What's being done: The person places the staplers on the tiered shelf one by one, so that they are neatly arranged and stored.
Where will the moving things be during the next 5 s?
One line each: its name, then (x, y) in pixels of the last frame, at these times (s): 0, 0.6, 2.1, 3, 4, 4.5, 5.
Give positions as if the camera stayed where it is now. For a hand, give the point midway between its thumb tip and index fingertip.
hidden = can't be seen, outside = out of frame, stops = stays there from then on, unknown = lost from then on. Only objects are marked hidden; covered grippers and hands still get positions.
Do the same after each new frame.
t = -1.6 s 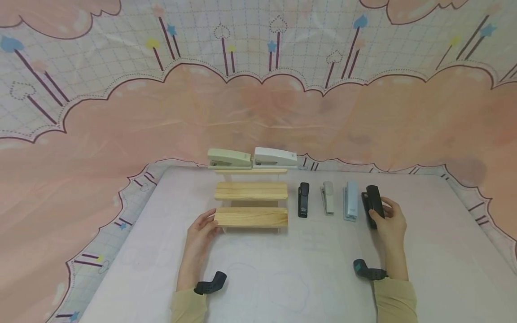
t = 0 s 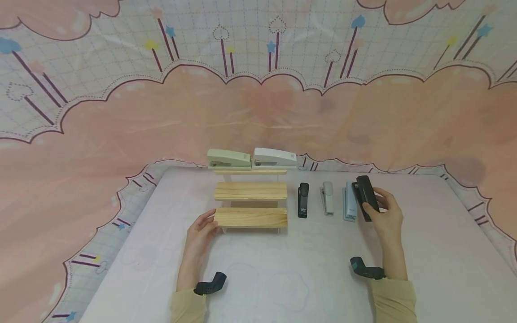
large black stapler: (366, 197) (351, 200) (324, 186) (288, 187) (253, 185) (239, 184) (230, 185)
right hand: (365, 195) (349, 199) (322, 185) (287, 186) (251, 185) (238, 184) (229, 185)

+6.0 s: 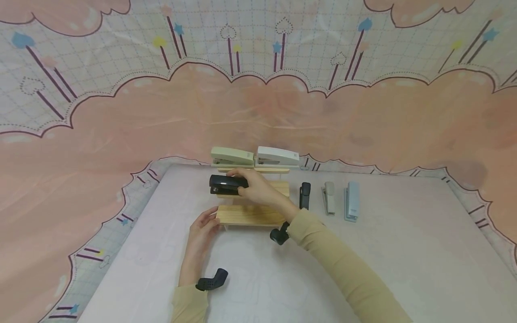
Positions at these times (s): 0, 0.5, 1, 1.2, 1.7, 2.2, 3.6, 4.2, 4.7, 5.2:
right hand: (228, 182) (227, 181) (230, 181) (229, 180) (229, 180) (232, 175) (310, 183) (334, 185) (349, 191) (352, 196)

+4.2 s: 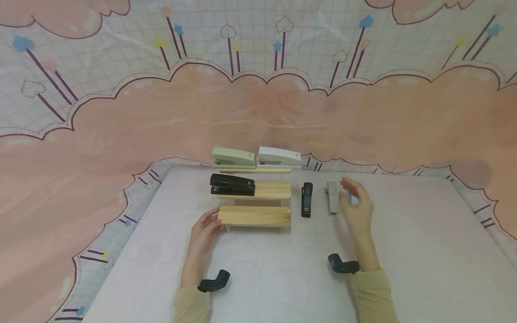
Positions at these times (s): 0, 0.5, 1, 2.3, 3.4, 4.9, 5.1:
light blue stapler: (353, 198) (353, 198) (354, 202) (355, 201) (355, 197) (336, 187) (330, 187)
right hand: (337, 185) (351, 191) (355, 195) (353, 198) (357, 195) (334, 187) (328, 188)

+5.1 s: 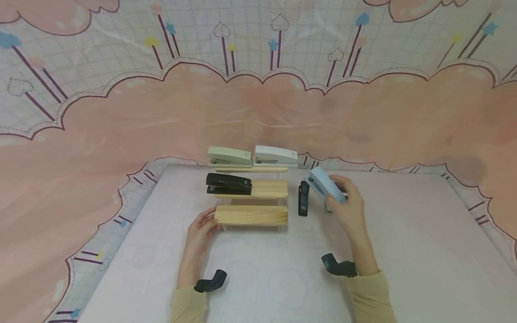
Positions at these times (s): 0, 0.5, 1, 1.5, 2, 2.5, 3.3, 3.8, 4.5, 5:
light blue stapler: (326, 186) (311, 184) (293, 181) (282, 181) (277, 184) stops
right hand: (325, 186) (309, 182) (290, 179) (279, 180) (272, 182) (268, 181) (271, 181) (293, 175) (320, 181) (329, 186)

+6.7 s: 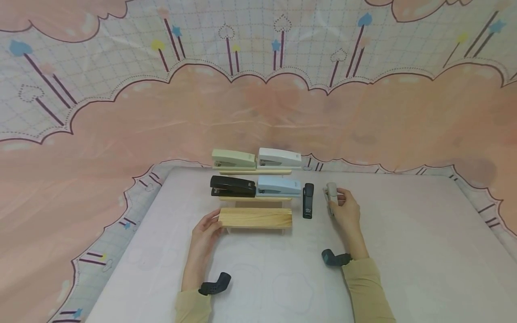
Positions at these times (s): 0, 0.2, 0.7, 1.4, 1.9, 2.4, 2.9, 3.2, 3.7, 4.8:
small grey stapler: (331, 197) (331, 197) (331, 196) (335, 188) (337, 185) (334, 183) (321, 185) (310, 187) (288, 193) (248, 209)
right hand: (329, 195) (329, 195) (331, 196) (335, 189) (337, 185) (333, 183) (321, 184) (310, 186) (286, 192) (246, 206)

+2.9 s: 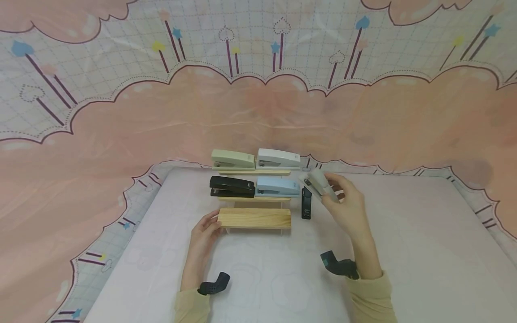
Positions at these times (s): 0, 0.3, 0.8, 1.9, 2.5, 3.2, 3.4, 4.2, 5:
small grey stapler: (320, 186) (308, 188) (286, 194) (247, 209) (237, 211) stops
right hand: (320, 184) (309, 186) (285, 192) (245, 206) (232, 208) (229, 207) (229, 207) (235, 206) (262, 198)

